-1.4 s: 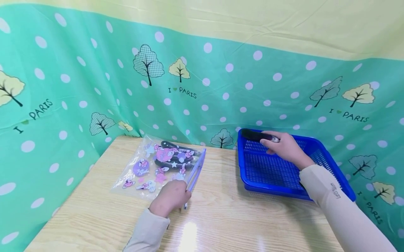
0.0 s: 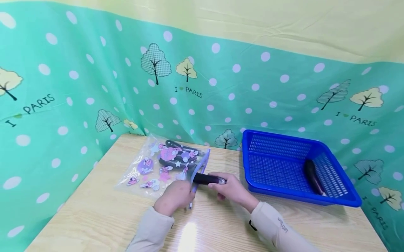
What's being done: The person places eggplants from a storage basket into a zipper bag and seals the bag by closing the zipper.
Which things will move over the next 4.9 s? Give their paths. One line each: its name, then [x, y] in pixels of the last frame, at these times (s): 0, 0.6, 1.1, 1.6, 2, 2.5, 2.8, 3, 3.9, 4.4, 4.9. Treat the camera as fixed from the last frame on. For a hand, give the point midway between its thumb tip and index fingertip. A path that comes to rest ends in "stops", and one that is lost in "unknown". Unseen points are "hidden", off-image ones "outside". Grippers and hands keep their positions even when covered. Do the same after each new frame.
dark purple eggplant: [206, 179] [197, 176] [186, 173] [178, 171] [175, 169] stops
dark purple eggplant: [313, 176] [313, 176] [313, 176] [313, 176] [313, 176] [313, 176] [313, 176] [313, 176] [313, 176] [315, 173] [292, 167]
left hand: [189, 195] [189, 197] [189, 192] [189, 191] [190, 189] [190, 188] [192, 187] [192, 187] [190, 198] [188, 199] [189, 202]
right hand: [206, 182] [199, 179] [190, 180] [191, 176] [192, 174] [199, 173] [202, 171] [208, 172] [304, 164] [314, 186] [300, 182]

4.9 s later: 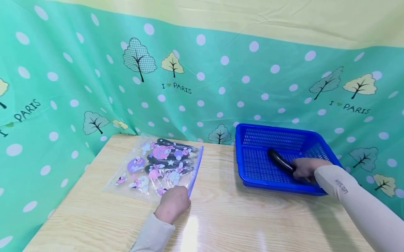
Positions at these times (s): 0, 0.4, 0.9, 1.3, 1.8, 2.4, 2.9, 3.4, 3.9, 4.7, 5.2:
dark purple eggplant: [284, 163] [267, 154] [258, 144] [254, 143] [254, 144] [254, 140] [258, 137] [233, 169] [197, 183] [173, 179] [167, 178]
left hand: [182, 202] [181, 202] [181, 202] [181, 202] [182, 202] [182, 200] [182, 197] [181, 192] stops
right hand: [295, 176] [275, 158] [265, 140] [255, 141] [252, 141] [256, 139] [261, 136] [236, 169] [201, 185] [186, 182] [186, 180]

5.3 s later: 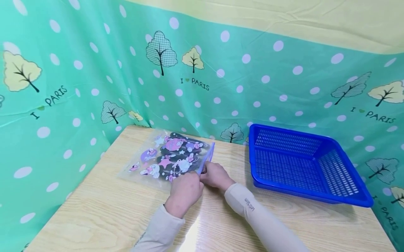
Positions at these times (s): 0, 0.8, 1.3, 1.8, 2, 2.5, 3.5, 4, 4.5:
clear zipper bag with cartoon print: [169, 157] [170, 160] [172, 161] [178, 156] [180, 153] [182, 156] [183, 157] stops
left hand: [194, 185] [197, 196] [196, 199] [192, 166] [188, 156] [192, 155] stops
right hand: [198, 176] [204, 180] [202, 194] [192, 166] [192, 158] [194, 153] stops

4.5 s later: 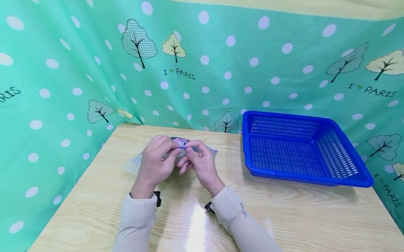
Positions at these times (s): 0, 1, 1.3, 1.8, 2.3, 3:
left hand: [177, 150] [154, 142] [149, 140] [137, 138] [141, 142] unknown
right hand: [182, 149] [191, 146] [195, 144] [202, 142] [208, 142] unknown

